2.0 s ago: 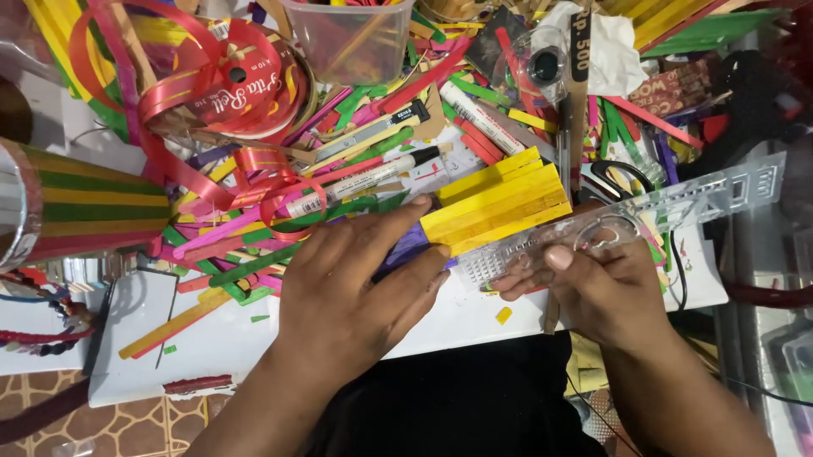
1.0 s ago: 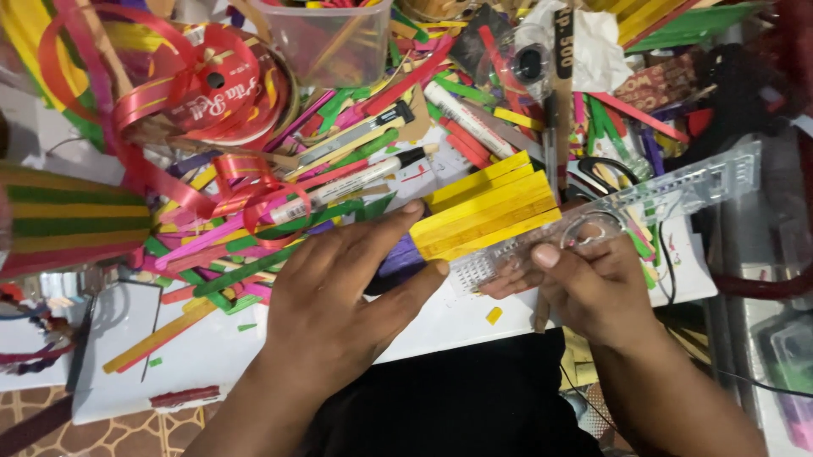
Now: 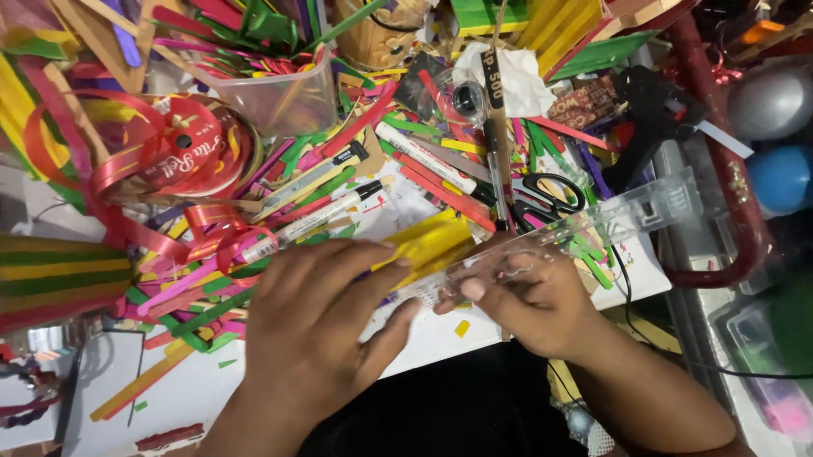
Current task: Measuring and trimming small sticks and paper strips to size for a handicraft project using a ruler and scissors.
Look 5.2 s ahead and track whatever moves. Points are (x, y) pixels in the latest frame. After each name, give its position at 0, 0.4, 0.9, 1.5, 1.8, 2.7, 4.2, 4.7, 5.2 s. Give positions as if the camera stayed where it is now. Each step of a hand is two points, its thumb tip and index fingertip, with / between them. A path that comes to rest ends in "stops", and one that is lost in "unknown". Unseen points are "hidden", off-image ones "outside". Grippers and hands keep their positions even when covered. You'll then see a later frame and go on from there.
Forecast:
clear plastic stencil ruler: (549, 249) (555, 153) (494, 109) (484, 79) (469, 87) (506, 96) (498, 102) (486, 117) (489, 117)
yellow and purple craft-stick model: (400, 254) (381, 248) stops
left hand: (419, 299)/(403, 268) (426, 193)/(402, 191) (382, 141)/(363, 164) (396, 180)/(391, 166) (382, 166)/(372, 176) (388, 172)/(390, 164) (407, 176)/(407, 161) (411, 177)/(416, 157) (413, 183)/(420, 163)
right hand: (471, 288)/(460, 283) (438, 222)/(422, 210) (409, 183)/(410, 194) (443, 179)/(451, 215) (433, 181)/(427, 208) (432, 185)/(430, 208) (436, 173)/(427, 162) (440, 172)/(430, 156) (440, 161)/(429, 162)

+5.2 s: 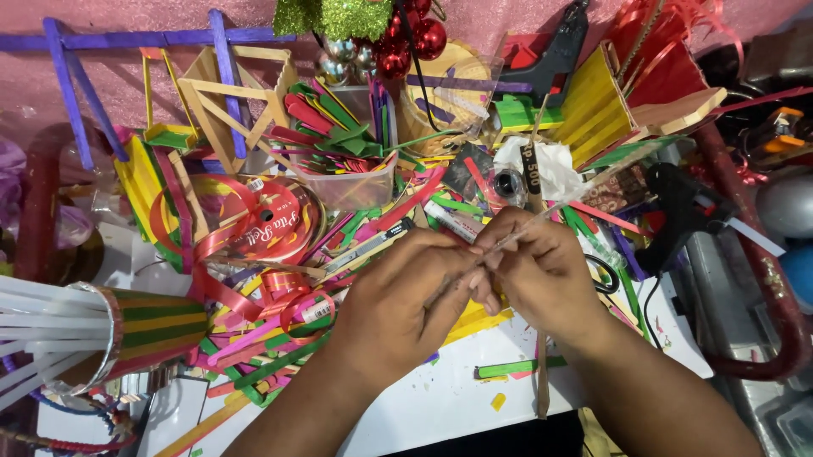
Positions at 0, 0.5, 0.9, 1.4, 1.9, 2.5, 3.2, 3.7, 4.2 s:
clear plastic stencil ruler: (533, 222) (463, 186) (448, 256) (469, 277) (511, 295) (506, 277) (512, 280) (499, 270) (490, 247)
left hand: (468, 276)/(474, 259) (408, 231)/(391, 212) (450, 280)/(411, 194) (439, 274)/(469, 252) (471, 280)/(484, 263) (466, 281)/(479, 261) (468, 279)/(480, 262) (464, 277)/(475, 256) (461, 269)/(467, 247)
right hand: (487, 250)/(478, 252) (558, 193)/(548, 189) (486, 252)/(482, 238) (492, 267)/(488, 241) (482, 295)/(496, 262) (513, 275)/(497, 256) (489, 271)/(495, 267) (487, 273)/(490, 254) (493, 260)/(478, 253)

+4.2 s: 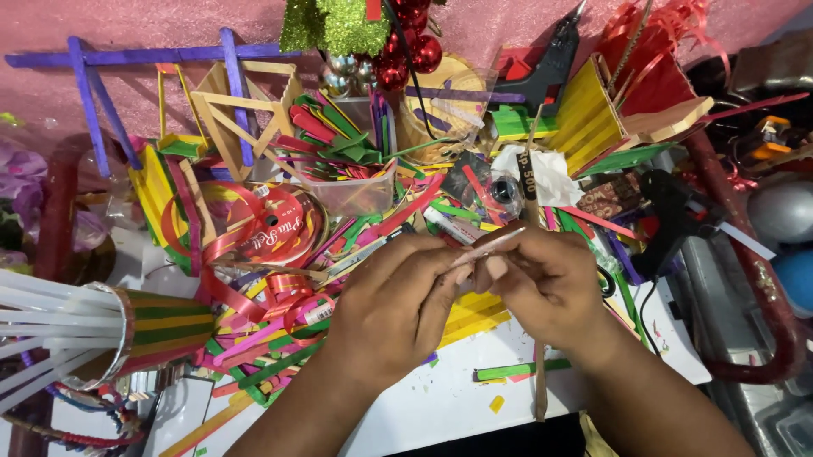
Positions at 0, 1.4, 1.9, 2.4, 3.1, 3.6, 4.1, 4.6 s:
clear plastic stencil ruler: (484, 249) (493, 267) (439, 245) (485, 255) (478, 244) (492, 258) (455, 241) (492, 268)
left hand: (456, 269)/(462, 248) (460, 276)/(472, 259) (435, 256)/(435, 244) (457, 269)/(465, 253) (460, 271)/(460, 255) (461, 273)/(472, 261) (445, 261)/(446, 244) (462, 274)/(471, 257)
right hand: (487, 262)/(474, 255) (498, 270)/(480, 258) (495, 233)/(509, 259) (472, 259)/(470, 255) (486, 267)/(479, 252) (489, 259)/(482, 270) (509, 223)/(517, 258) (491, 266)/(479, 264)

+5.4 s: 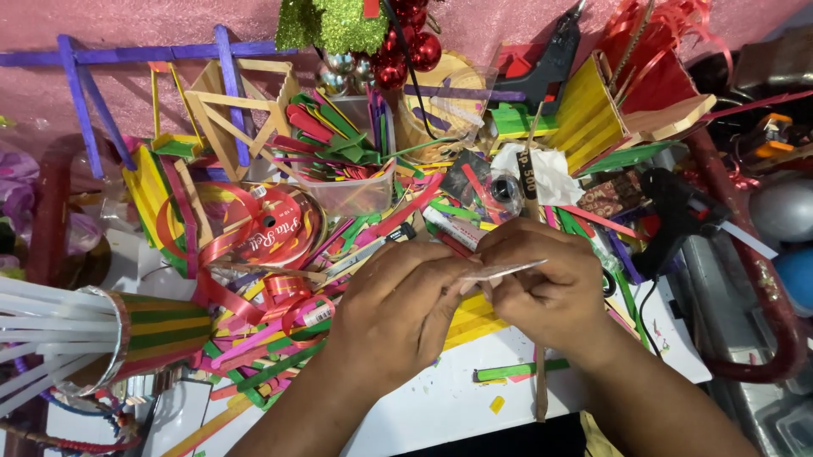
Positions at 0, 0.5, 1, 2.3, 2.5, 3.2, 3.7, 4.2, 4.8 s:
clear plastic stencil ruler: (495, 270) (494, 270) (452, 249) (463, 259) (458, 255) (508, 266) (569, 307) (533, 344) (519, 330)
yellow and purple craft-stick model: (461, 325) (461, 325) (461, 325) (461, 325) (461, 325) (431, 346) (433, 359) (424, 352) (425, 328)
left hand: (458, 278)/(470, 263) (454, 279)/(471, 260) (444, 267)/(439, 255) (453, 267)/(453, 260) (441, 262)/(438, 247) (435, 376)/(424, 327) (438, 394)/(429, 343) (438, 390)/(416, 323) (427, 361)/(420, 298)
right hand: (502, 275)/(480, 270) (490, 269)/(482, 262) (495, 250)/(488, 230) (519, 247)/(512, 246) (462, 305)/(484, 230) (517, 302)/(522, 242) (576, 347)/(585, 294) (548, 377)/(527, 342) (523, 356)/(499, 331)

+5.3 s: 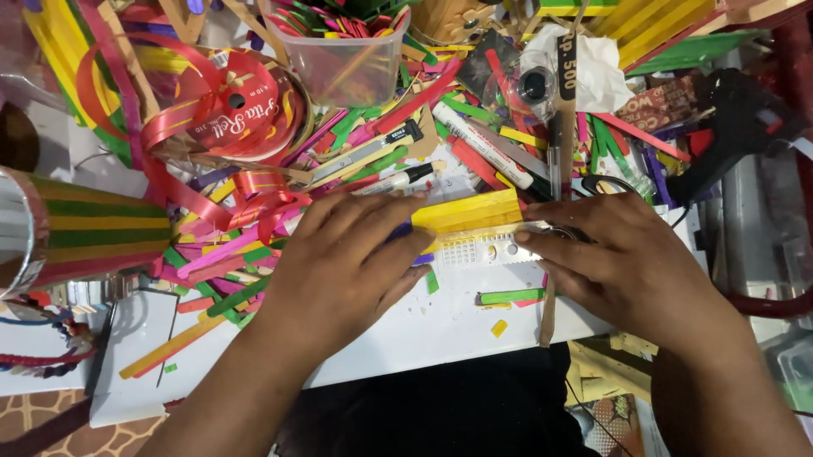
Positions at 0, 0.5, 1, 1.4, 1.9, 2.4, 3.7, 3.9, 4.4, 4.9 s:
clear plastic stencil ruler: (540, 244) (540, 260) (548, 264) (570, 251) (618, 196) (664, 218) (567, 255) (538, 255) (547, 307) (574, 298)
yellow and purple craft-stick model: (432, 226) (435, 227) (437, 209) (390, 179) (455, 171) (479, 369) (536, 277) (530, 295) (487, 333) (493, 313)
left hand: (429, 263)/(425, 236) (427, 258)/(424, 247) (430, 252)/(420, 216) (431, 258)/(368, 191) (475, 260)/(458, 205) outside/(570, 343) (524, 312)/(500, 179) (508, 333)/(491, 183) (516, 373)/(513, 213) (511, 351)/(518, 224)
right hand: (544, 268)/(525, 238) (543, 281)/(524, 254) (555, 284)/(539, 257) (573, 277)/(571, 244) (539, 249)/(528, 166) (594, 272)/(543, 228) (548, 270)/(629, 218) (551, 276)/(603, 207) (552, 321)/(630, 274) (584, 312)/(671, 271)

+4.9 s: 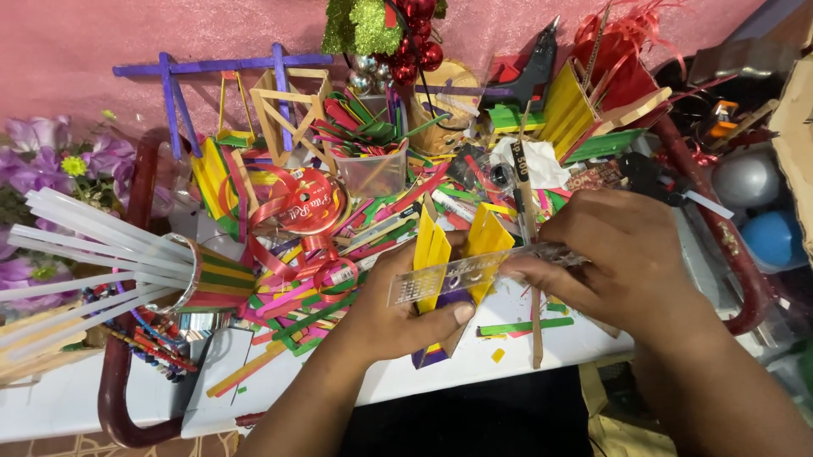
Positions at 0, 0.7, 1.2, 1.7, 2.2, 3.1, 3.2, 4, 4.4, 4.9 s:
clear plastic stencil ruler: (495, 267) (531, 212) (518, 160) (523, 192) (550, 196) (553, 180) (541, 179) (458, 229) (451, 237) (445, 239)
yellow and purple craft-stick model: (453, 279) (434, 244) (438, 216) (429, 223) (425, 242) (433, 250) (432, 250) (398, 247) (389, 244) (382, 241)
left hand: (471, 308)/(472, 241) (462, 278)/(433, 234) (471, 253)/(425, 168) (460, 249)/(444, 193) (460, 271)/(448, 202) (459, 272)/(457, 220) (458, 274)/(454, 220) (360, 199)/(402, 169) (359, 202)/(408, 173) (345, 207)/(397, 169)
right hand: (501, 273)/(540, 246) (564, 215)/(592, 213) (475, 219)/(473, 204) (469, 230)/(471, 216) (468, 230)/(469, 195) (498, 205)/(488, 197) (506, 217)/(481, 186) (459, 246)/(440, 205) (451, 253)/(439, 213) (445, 257)/(438, 216)

